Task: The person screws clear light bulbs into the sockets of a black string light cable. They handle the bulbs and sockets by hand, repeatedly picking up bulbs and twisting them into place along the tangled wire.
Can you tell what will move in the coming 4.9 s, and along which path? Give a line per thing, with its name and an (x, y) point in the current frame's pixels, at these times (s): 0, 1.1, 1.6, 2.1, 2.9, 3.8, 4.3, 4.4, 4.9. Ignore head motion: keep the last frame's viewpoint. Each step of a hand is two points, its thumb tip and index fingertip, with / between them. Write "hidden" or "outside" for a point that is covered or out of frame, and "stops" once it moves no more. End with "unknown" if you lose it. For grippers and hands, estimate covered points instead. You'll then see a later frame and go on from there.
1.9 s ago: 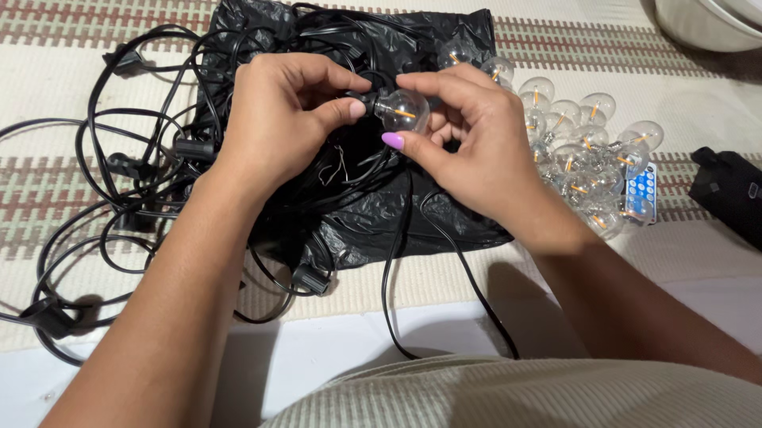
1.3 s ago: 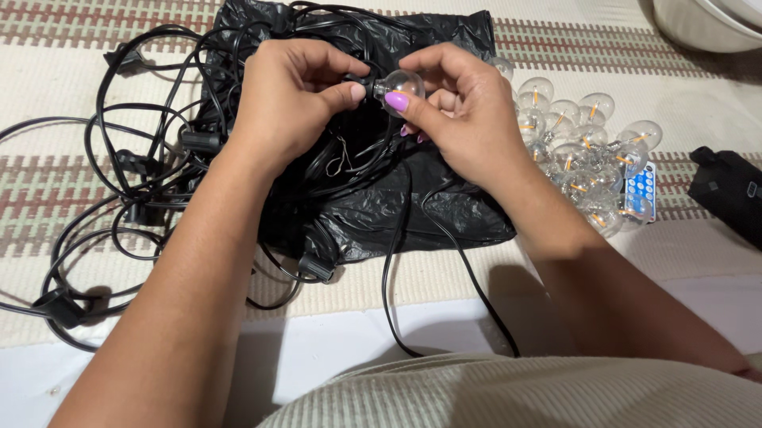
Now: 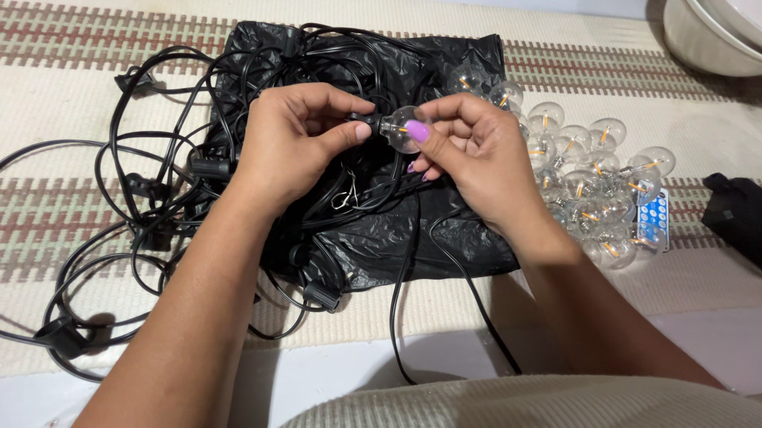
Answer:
black string light cable with sockets: (229, 178) (223, 174) (221, 177) (226, 177) (230, 180) (229, 181) (230, 178) (224, 175) (252, 172)
clear globe light bulb: (407, 128) (415, 142) (420, 146) (425, 164) (431, 161) (416, 155) (418, 156) (420, 152) (443, 184)
left hand: (369, 129)/(371, 110) (363, 141)/(356, 111) (371, 148)/(363, 124) (377, 160)/(372, 138) (380, 160)/(377, 140) (379, 157)/(376, 136) (379, 156)/(379, 132) (381, 149)/(379, 122) (398, 106)/(379, 171)
right hand: (417, 128)/(416, 118) (417, 170)/(425, 104) (448, 119)/(430, 172) (423, 193)/(426, 142) (419, 163)/(425, 137) (430, 126)/(411, 165) (434, 126)/(409, 162) (434, 131)/(413, 146) (439, 172)/(438, 154)

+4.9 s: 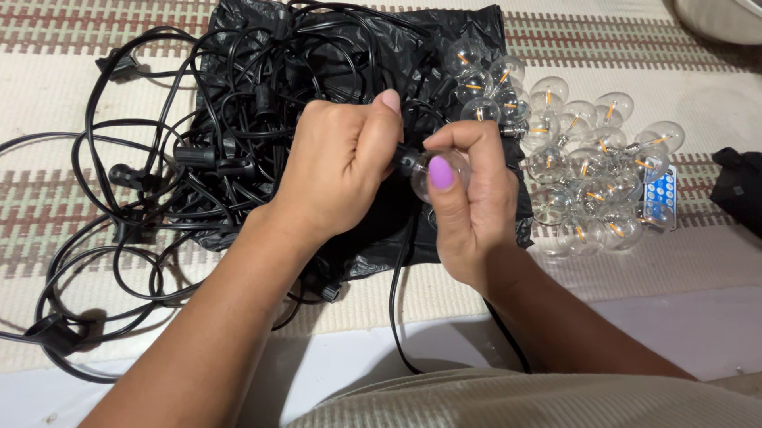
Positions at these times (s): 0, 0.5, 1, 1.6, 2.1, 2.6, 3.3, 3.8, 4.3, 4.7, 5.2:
black string light cable with sockets: (244, 164) (239, 166) (242, 168) (243, 166) (244, 162) (211, 158) (204, 162) (234, 162) (222, 156) (214, 153) (215, 153)
clear globe light bulb: (439, 175) (429, 174) (426, 168) (430, 167) (420, 161) (350, 45) (345, 48) (454, 182) stops
clear globe light bulb: (480, 115) (480, 115) (480, 115) (480, 115) (480, 115) (480, 115) (480, 115) (480, 115) (480, 115) (480, 115) (499, 128)
left hand: (394, 94)/(375, 161) (388, 95)/(366, 158) (369, 81)/(374, 148) (369, 84)/(377, 150) (366, 83)/(368, 152) (265, 18)/(321, 74) (282, 30)/(300, 83) (380, 139)/(368, 166) (402, 98)/(401, 80) (354, 77)/(354, 76) (369, 94)/(372, 78)
right hand: (437, 161)/(435, 144) (438, 147)/(422, 155) (389, 191)/(423, 139) (400, 170)/(412, 150) (392, 171)/(414, 125) (420, 196)/(471, 87) (418, 163)/(429, 151) (429, 120)/(440, 106) (415, 94)/(419, 89) (509, 95)/(505, 86) (479, 143)/(482, 106)

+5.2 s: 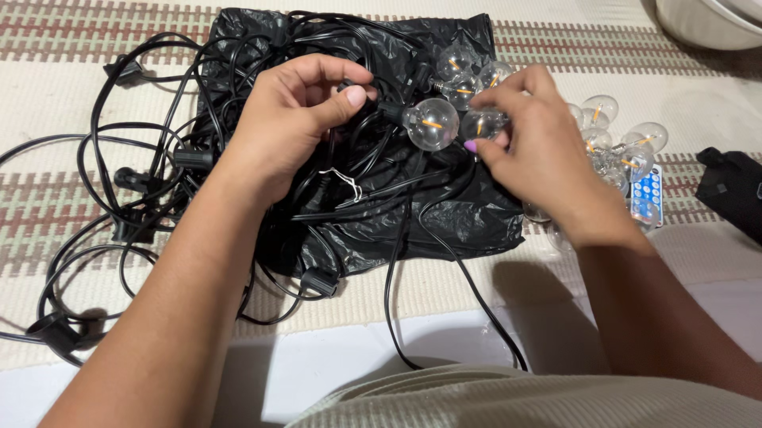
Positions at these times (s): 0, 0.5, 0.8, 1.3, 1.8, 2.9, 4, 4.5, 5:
black string light cable with sockets: (212, 159) (229, 161) (220, 166) (214, 166) (209, 168) (210, 168) (215, 168) (212, 163) (207, 160)
clear globe light bulb: (482, 126) (453, 84) (425, 97) (429, 110) (405, 162) (396, 163) (409, 146) (409, 148) (422, 143)
left hand: (362, 98)/(365, 82) (362, 76)/(367, 69) (356, 81)/(368, 72) (357, 90)/(370, 72) (351, 99)/(355, 80) (349, 92)/(349, 85) (359, 97)/(355, 84) (363, 107)/(361, 94) (366, 107)/(366, 97)
right hand: (472, 144)/(473, 107) (463, 61)/(438, 51) (421, 109)/(436, 73) (440, 143)/(458, 78) (415, 164)/(433, 141) (399, 183)/(408, 135) (449, 141)/(414, 133) (453, 143)/(428, 151) (473, 131)/(419, 174)

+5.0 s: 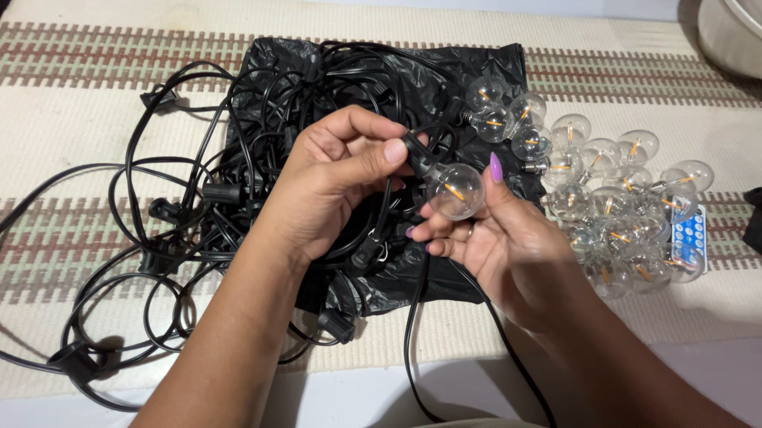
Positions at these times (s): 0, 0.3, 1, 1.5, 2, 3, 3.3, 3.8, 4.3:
clear globe light bulb: (456, 191) (444, 194) (441, 184) (443, 183) (442, 181) (438, 176) (441, 171) (438, 174) (445, 198)
left hand: (396, 145)/(395, 135) (396, 146)/(394, 137) (391, 141)/(388, 127) (388, 137)/(386, 125) (390, 136)/(385, 124) (385, 128)/(381, 123) (384, 126)/(380, 122) (387, 131)/(379, 120) (391, 145)/(389, 125)
right hand: (499, 168)/(444, 208) (482, 165)/(456, 179) (484, 170)/(438, 219) (438, 194)/(435, 183) (481, 156)/(449, 168) (408, 205)/(456, 174) (413, 205)/(430, 195) (451, 166)/(433, 203) (506, 145)/(458, 214)

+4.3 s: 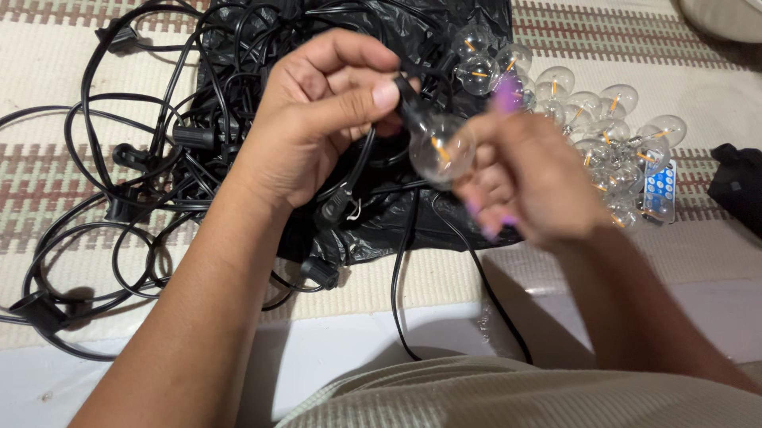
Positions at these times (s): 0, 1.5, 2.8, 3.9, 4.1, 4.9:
black string light cable with sockets: (224, 145) (245, 147) (236, 150) stops
clear globe light bulb: (442, 150) (452, 198) stops
clear globe light bulb: (517, 93) (516, 58) (466, 99) (468, 103) (466, 105) (462, 110)
left hand: (385, 87)/(384, 64) (426, 99)/(439, 71) (417, 90)/(415, 64) (415, 93)/(413, 69) stops
right hand: (509, 92)/(453, 170) (510, 76)/(513, 27) (478, 90)/(480, 82) (459, 127)/(471, 78) (464, 99)/(475, 79) (446, 146)/(478, 87)

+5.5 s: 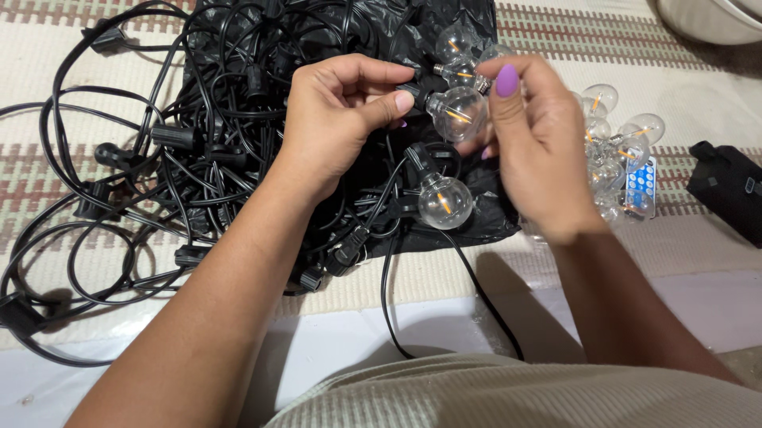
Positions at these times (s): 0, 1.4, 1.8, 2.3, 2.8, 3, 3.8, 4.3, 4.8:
black string light cable with sockets: (230, 152) (230, 149) (229, 150) (221, 130) (269, 169) (267, 168) (268, 163) (269, 142) (245, 126)
clear globe light bulb: (460, 114) (457, 111) (456, 111) (476, 106) (474, 121) (463, 118) (466, 86) (525, 144) (494, 185)
left hand: (409, 98)/(410, 73) (409, 95)/(409, 72) (406, 96)/(406, 71) (427, 76)/(429, 46) (427, 55)/(440, 14) (415, 60)/(425, 19) (399, 42)/outside outside (448, 91)/(433, 37)
right hand: (496, 81)/(478, 76) (445, 130)/(468, 74) (449, 138)/(483, 77) (452, 123)/(478, 80) (444, 155)/(486, 93) (442, 150)/(468, 113) (453, 138)/(458, 92) (495, 167)/(505, 145) (485, 201)/(496, 175)

